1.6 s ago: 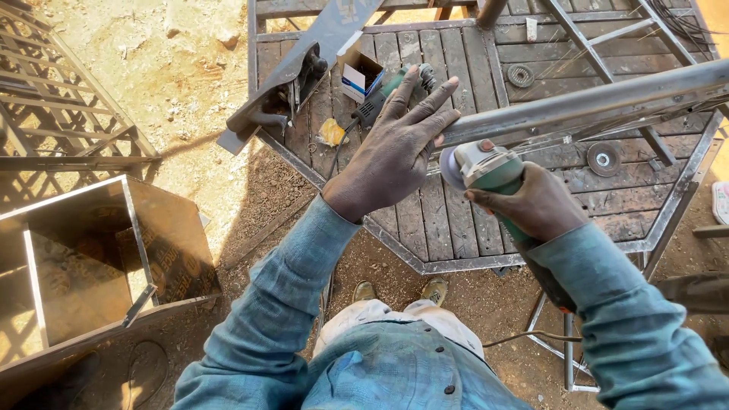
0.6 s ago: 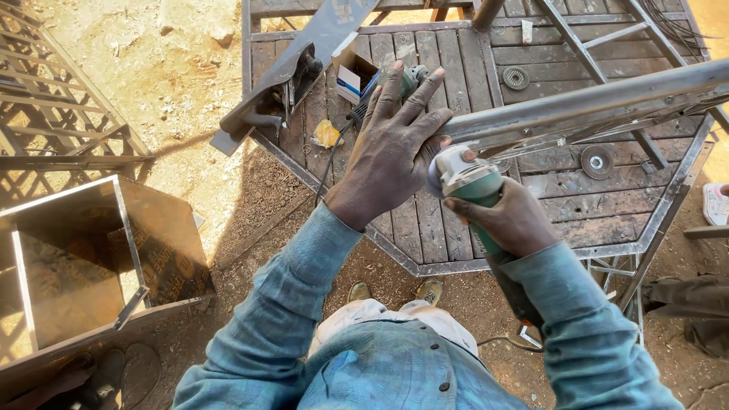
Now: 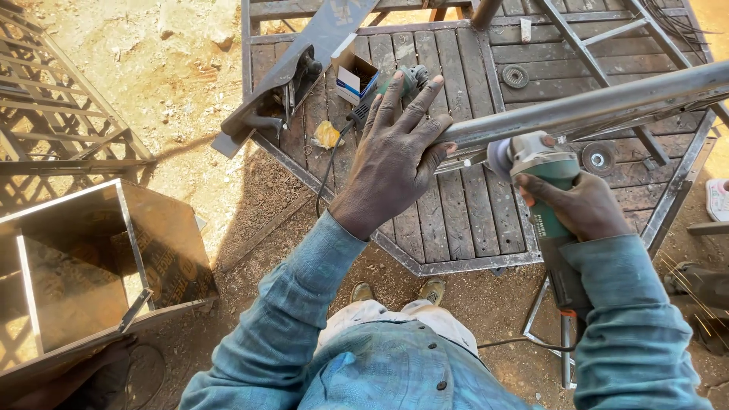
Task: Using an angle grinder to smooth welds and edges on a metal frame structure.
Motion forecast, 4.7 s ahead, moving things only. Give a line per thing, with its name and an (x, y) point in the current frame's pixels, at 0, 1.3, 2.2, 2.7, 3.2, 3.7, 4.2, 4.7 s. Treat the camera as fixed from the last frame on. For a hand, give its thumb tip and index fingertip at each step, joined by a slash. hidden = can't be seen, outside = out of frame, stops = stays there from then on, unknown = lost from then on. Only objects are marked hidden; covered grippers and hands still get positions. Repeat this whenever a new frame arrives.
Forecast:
green angle grinder with sanding disc: (551, 205) (546, 205) (520, 219) (587, 211) (634, 196) (635, 187) (639, 186) (624, 188)
welded metal frame with round top pipe: (598, 114) (628, 115) (639, 124) (636, 116) (651, 100) stops
left hand: (452, 146)/(450, 123) (456, 156)/(453, 133) (457, 159)/(452, 138) (450, 179)/(437, 137) (474, 146)/(452, 131) (482, 152)/(454, 132) (506, 156)/(461, 135) (507, 149)/(463, 129)
right hand: (521, 183)/(531, 194) (512, 194)/(522, 196) (481, 211)/(490, 202) (552, 198)/(565, 199) (598, 184)/(601, 186) (599, 179)/(605, 187) (600, 175)/(610, 183) (585, 181)/(591, 179)

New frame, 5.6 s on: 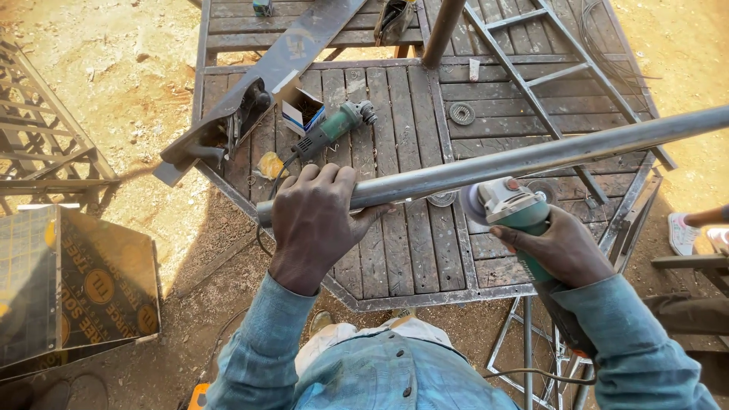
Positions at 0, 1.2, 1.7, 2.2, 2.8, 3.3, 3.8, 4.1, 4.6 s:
green angle grinder with sanding disc: (531, 244) (562, 231) (579, 227) (578, 228) (615, 222) (540, 239) (605, 227) (543, 236) (636, 236)
welded metal frame with round top pipe: (530, 163) (537, 160) (538, 156) (537, 153) (536, 157) (538, 158) (538, 160) (543, 158) (545, 161)
left hand: (393, 207)/(350, 184) (389, 202)/(346, 189) (386, 198)/(345, 186) (388, 199)/(344, 187) (387, 199)/(347, 189) (377, 203)/(348, 190) (385, 202)/(348, 190) stops
right hand: (494, 234)/(504, 233) (527, 218)/(536, 216) (550, 209)/(555, 216) (545, 210)/(550, 220) (587, 189)/(585, 205) (498, 225)/(514, 224) (566, 207)/(572, 217) (501, 225)/(513, 220) (611, 209)/(619, 223)

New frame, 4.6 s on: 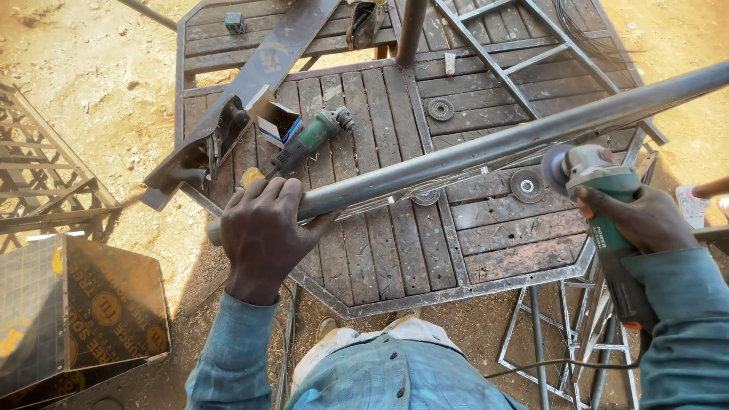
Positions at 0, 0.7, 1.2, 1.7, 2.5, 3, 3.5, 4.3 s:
green angle grinder with sanding disc: (611, 220) (613, 311) (612, 321) (606, 302) (570, 283) (545, 278) (584, 279) (613, 275)
welded metal frame with round top pipe: (492, 156) (465, 177) (425, 202) (413, 197) (415, 207) (411, 206) (409, 208) (420, 208)
left hand: (338, 207)/(297, 202) (362, 197)/(357, 177) (377, 211)/(356, 184) (412, 177)/(391, 186) (409, 188)/(391, 197) (402, 183)/(390, 191) (412, 184)/(394, 197) (406, 179)/(391, 195)
right hand: (581, 194)/(594, 208) (594, 287)/(597, 286) (586, 293)/(596, 284) (574, 275)/(585, 273) (533, 262)/(546, 257) (491, 260)/(522, 256) (547, 256)/(558, 254) (577, 253)/(591, 255)

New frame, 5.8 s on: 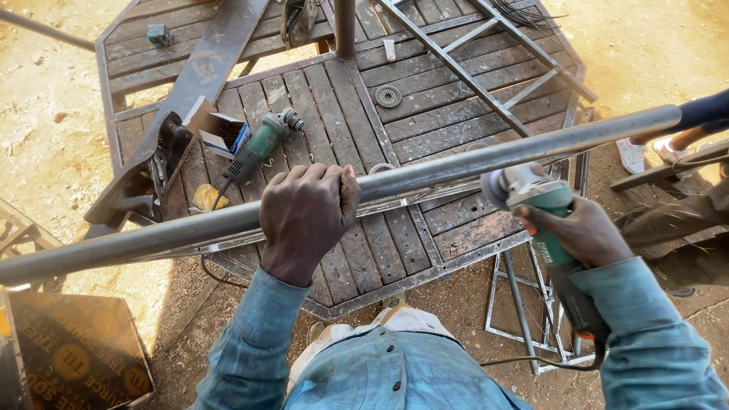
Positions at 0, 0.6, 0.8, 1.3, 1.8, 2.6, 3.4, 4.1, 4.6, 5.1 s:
green angle grinder with sanding disc: (554, 233) (609, 225) (610, 225) (596, 228) (617, 226) (530, 248) (527, 321) (522, 323) (521, 315) (530, 315)
left hand: (350, 169)/(340, 186) (356, 174)/(342, 191) (358, 174)/(343, 189) (360, 175)/(345, 194) (361, 175)/(345, 197) (363, 169)/(344, 191) (372, 215)/(341, 196) (278, 197)/(167, 225) (274, 197)/(180, 226) (290, 207)/(256, 222)
right hand: (523, 216)/(534, 213) (582, 191)/(582, 208) (584, 191)/(583, 209) (569, 203)/(576, 214) (586, 197)/(589, 215) (490, 236)/(506, 238) (504, 300)/(505, 298) (510, 305)/(516, 315) (509, 300)/(517, 306) (517, 301)/(523, 313)

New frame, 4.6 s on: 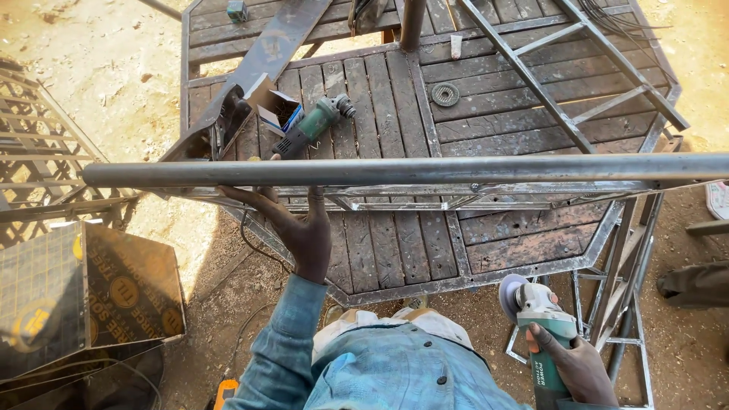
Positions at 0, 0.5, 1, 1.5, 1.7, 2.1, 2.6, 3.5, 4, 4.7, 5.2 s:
green angle grinder with sanding disc: (546, 346) (556, 348) (554, 345) (572, 358) (573, 370) outside outside (550, 385) (467, 284) (440, 266) (437, 264)
welded metal frame with round top pipe: (416, 188) (414, 193) (414, 181) (412, 184) (409, 184) (402, 212) (413, 236) (467, 171) (458, 158) (465, 154) (456, 161)
left hand: (313, 180)/(224, 192) (327, 192)/(294, 200) (320, 174)/(342, 177) (304, 197)/(324, 201) (286, 191)/(312, 189) (245, 189)/(258, 155) (214, 128)/(282, 139) (512, 166)/(442, 167) (481, 170)/(464, 129) (486, 172)/(459, 120) (463, 163)/(454, 137)
right hand: (535, 328)/(543, 336) (545, 330)/(549, 345) (546, 333)/(552, 343) (561, 347)/(566, 334) (561, 359)/(557, 359) outside outside (530, 378)/(537, 368) (443, 288)/(462, 280) (413, 268)/(440, 271) (410, 264)/(439, 271)

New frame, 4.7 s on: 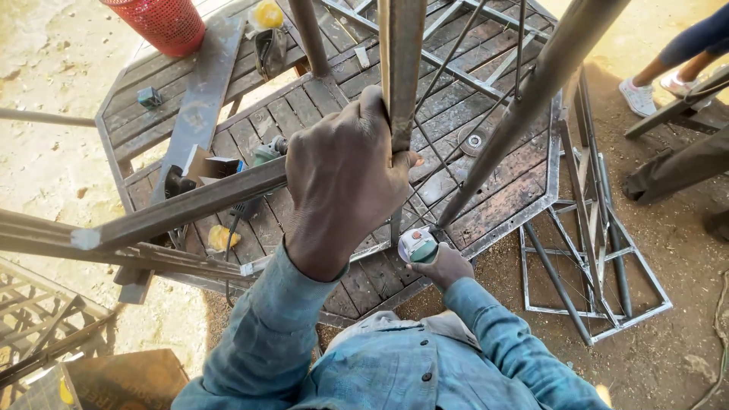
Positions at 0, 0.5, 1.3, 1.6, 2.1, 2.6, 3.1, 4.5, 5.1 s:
green angle grinder with sanding disc: (428, 253) (424, 253) (434, 257) (430, 257) (435, 258) (433, 261) (453, 273) (492, 304) (500, 302)
welded metal frame with round top pipe: (393, 142) (387, 151) (380, 143) (380, 142) (382, 144) (382, 147) (385, 135) (375, 141) (394, 146)
left hand: (419, 151)/(373, 114) (395, 150)/(374, 131) (402, 152)/(365, 124) (399, 148)/(365, 123) (386, 141)/(369, 122) (385, 142)/(367, 121) (411, 144)/(367, 113) (405, 142)/(359, 87) (410, 218)/(393, 198)
right hand: (404, 265)/(431, 258) (400, 263)/(429, 258) (410, 257)/(428, 253) (408, 261)/(426, 254) (411, 257)/(425, 257) (410, 261)/(430, 256) (431, 270)/(446, 271) (473, 295)/(489, 307) (480, 294)/(496, 312)

